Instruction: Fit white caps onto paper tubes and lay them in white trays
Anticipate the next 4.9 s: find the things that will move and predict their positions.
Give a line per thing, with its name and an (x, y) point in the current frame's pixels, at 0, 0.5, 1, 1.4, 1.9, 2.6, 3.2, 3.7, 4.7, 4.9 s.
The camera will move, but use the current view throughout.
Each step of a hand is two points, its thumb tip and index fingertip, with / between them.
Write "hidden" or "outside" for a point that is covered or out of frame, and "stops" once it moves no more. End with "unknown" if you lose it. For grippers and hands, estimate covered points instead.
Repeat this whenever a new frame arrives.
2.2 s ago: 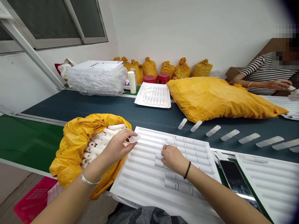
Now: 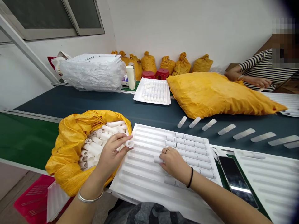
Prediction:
white paper tube: (159, 160) (161, 157) (162, 154) (151, 157) (168, 117) (206, 120) stops
white paper tube: hidden hidden hidden hidden hidden (181, 132) (167, 150) (163, 154) (176, 118) (176, 118)
white plastic cap: (129, 144) (134, 148) (146, 153) (142, 154) (168, 113) hidden hidden hidden hidden hidden
white plastic cap: hidden hidden hidden hidden hidden (131, 149) (147, 152) (150, 155) hidden hidden
white plastic cap: hidden hidden hidden hidden hidden hidden hidden hidden (115, 135) (127, 140)
left hand: (130, 145)/(132, 136) (137, 149)/(136, 146) (144, 159)/(148, 148) (144, 159)/(145, 150) (122, 148)/(118, 138) (134, 151)/(133, 144) (148, 158)/(150, 149) (147, 161)/(153, 150) (109, 137)/(112, 135) (126, 142)/(127, 136)
right hand: (162, 162)/(163, 163) (160, 160)/(159, 155) (168, 154)/(157, 146) (160, 155)/(154, 146) (166, 122)/(168, 119) (183, 136)/(181, 132) (169, 154)/(163, 145) (164, 156)/(160, 150) (176, 124)/(178, 122) (200, 138)/(201, 137)

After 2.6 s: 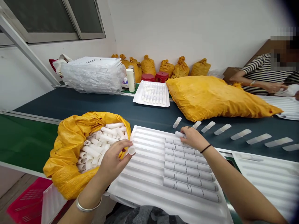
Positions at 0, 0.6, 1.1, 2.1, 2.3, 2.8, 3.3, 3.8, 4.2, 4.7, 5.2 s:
white paper tube: (180, 134) (165, 152) (161, 155) (201, 125) stops
white paper tube: hidden hidden hidden hidden (197, 141) (200, 142) (192, 141) (178, 155) (179, 155) (168, 157) (171, 120)
white plastic cap: (130, 151) (146, 154) (149, 157) hidden hidden hidden hidden hidden hidden hidden hidden
white plastic cap: hidden hidden hidden (114, 137) (126, 142) (144, 147) (146, 147) (156, 156) (157, 157) (158, 162) hidden
left hand: (133, 153)/(132, 145) (147, 159)/(149, 151) (146, 163)/(152, 152) (109, 139)/(111, 136) (125, 144)/(127, 138) (143, 152)/(144, 143) (147, 152)/(149, 142) (155, 161)/(159, 153) (153, 162)/(160, 151) (153, 164)/(161, 152) (108, 150)/(108, 153)
right hand: (182, 138)/(180, 134) (168, 156)/(162, 146) (163, 158)/(159, 152) (175, 126)/(177, 124) (199, 140)/(200, 139) (199, 143)/(196, 142) (189, 143)/(188, 139) (174, 161)/(166, 151) (172, 158)/(167, 155) (166, 158)/(162, 163) (164, 122)/(166, 121)

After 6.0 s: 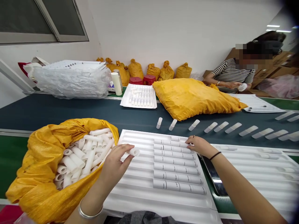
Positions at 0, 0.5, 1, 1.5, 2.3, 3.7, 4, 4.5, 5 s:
white paper tube: (185, 145) (158, 151) (150, 155) (143, 161) (174, 126) stops
white paper tube: hidden hidden hidden (172, 138) (174, 138) (144, 155) (142, 156) (141, 154) (135, 156)
white plastic cap: (133, 152) (144, 153) (140, 157) (138, 163) hidden hidden hidden hidden hidden
white plastic cap: hidden hidden hidden hidden (106, 149) (138, 158) stops
left hand: (132, 155)/(133, 147) (139, 160)/(143, 149) (135, 163)/(140, 152) (134, 167)/(140, 154) (105, 151)/(105, 146) (132, 162)/(139, 153) stops
right hand: (189, 145)/(186, 144) (163, 154)/(157, 147) (155, 154)/(149, 152) (146, 159)/(142, 165) (169, 135)/(171, 133) (152, 152)/(147, 157) (150, 151)/(153, 160) (150, 157)/(146, 150) (149, 151)/(152, 160)

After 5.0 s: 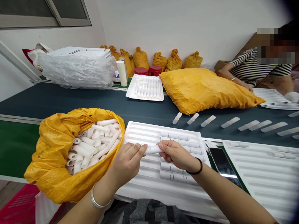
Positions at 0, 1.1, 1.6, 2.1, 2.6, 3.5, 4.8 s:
white paper tube: (155, 149) (149, 152) (172, 115) (198, 118) stops
white paper tube: hidden hidden hidden (187, 136) (167, 141) (160, 142) (172, 116)
white plastic cap: hidden hidden hidden (133, 138) (146, 144) (147, 145) hidden
left hand: (141, 154)/(148, 146) (148, 158)/(149, 139) (117, 138)/(113, 138) (131, 141)/(131, 134) (142, 149)/(144, 141) (142, 151)/(148, 140) (112, 147)/(112, 150)
right hand: (159, 144)/(161, 152) (151, 150)/(148, 150) (168, 119)/(170, 118) (188, 138)/(185, 135) (169, 143)/(160, 137) (162, 142)/(157, 141) (169, 117)/(171, 116)

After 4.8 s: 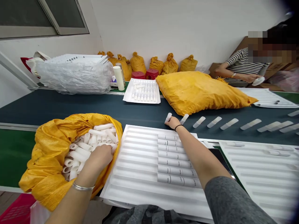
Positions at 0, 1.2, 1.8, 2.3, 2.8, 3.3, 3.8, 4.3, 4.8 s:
white paper tube: (168, 118) (184, 121) stops
white paper tube: (170, 138) (153, 144) (147, 143) (140, 158) (168, 118) (170, 121) stops
white paper tube: (162, 136) (162, 136) (162, 136) (162, 136) (162, 136) (162, 136) (158, 133) (149, 145) (146, 149)
white plastic cap: hidden (137, 148) (140, 146) (141, 159) hidden hidden hidden hidden hidden
white plastic cap: hidden hidden hidden hidden (111, 143) (124, 141) (128, 144) (135, 149) (139, 151)
left hand: (108, 151)/(109, 154) (137, 154)/(138, 144) (134, 151)/(139, 142) (137, 160)/(142, 152) (109, 145)/(111, 141) (125, 146)/(124, 138) (128, 148)/(129, 141) (136, 155)/(139, 144) (136, 156)/(142, 144)
right hand: (165, 120)/(167, 118) (158, 147)/(152, 140) (154, 141)/(151, 143) (147, 165)/(146, 161) (167, 122)/(169, 122) (166, 137)/(164, 136) (160, 137)/(158, 134) (155, 148)/(147, 141) (150, 146)/(147, 148)

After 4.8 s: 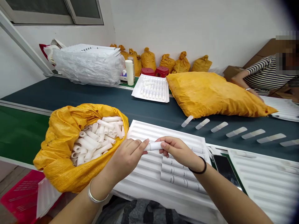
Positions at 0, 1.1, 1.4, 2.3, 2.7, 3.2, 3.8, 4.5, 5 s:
white paper tube: (156, 146) (205, 124) stops
white paper tube: hidden (168, 141) (165, 139) (159, 145) (158, 150) (179, 119) (192, 123) stops
white paper tube: hidden hidden hidden hidden hidden (178, 143) (179, 143) (165, 143) (159, 147)
white plastic cap: hidden (116, 139) (139, 141) (146, 145) (147, 150) hidden hidden hidden hidden
white plastic cap: hidden hidden hidden hidden hidden hidden (131, 140) (141, 144) (144, 151)
left hand: (144, 151)/(151, 140) (113, 141)/(116, 134) (136, 146)/(139, 139) (139, 150)/(145, 146) (143, 155)/(149, 150) unknown
right hand: (160, 143)/(155, 145) (170, 143)/(171, 145) (165, 142)/(163, 138) (161, 140)/(156, 143) (158, 153)/(152, 150) (173, 121)/(174, 120) (180, 145)/(179, 145) (171, 148)/(162, 137) (165, 150)/(158, 143)

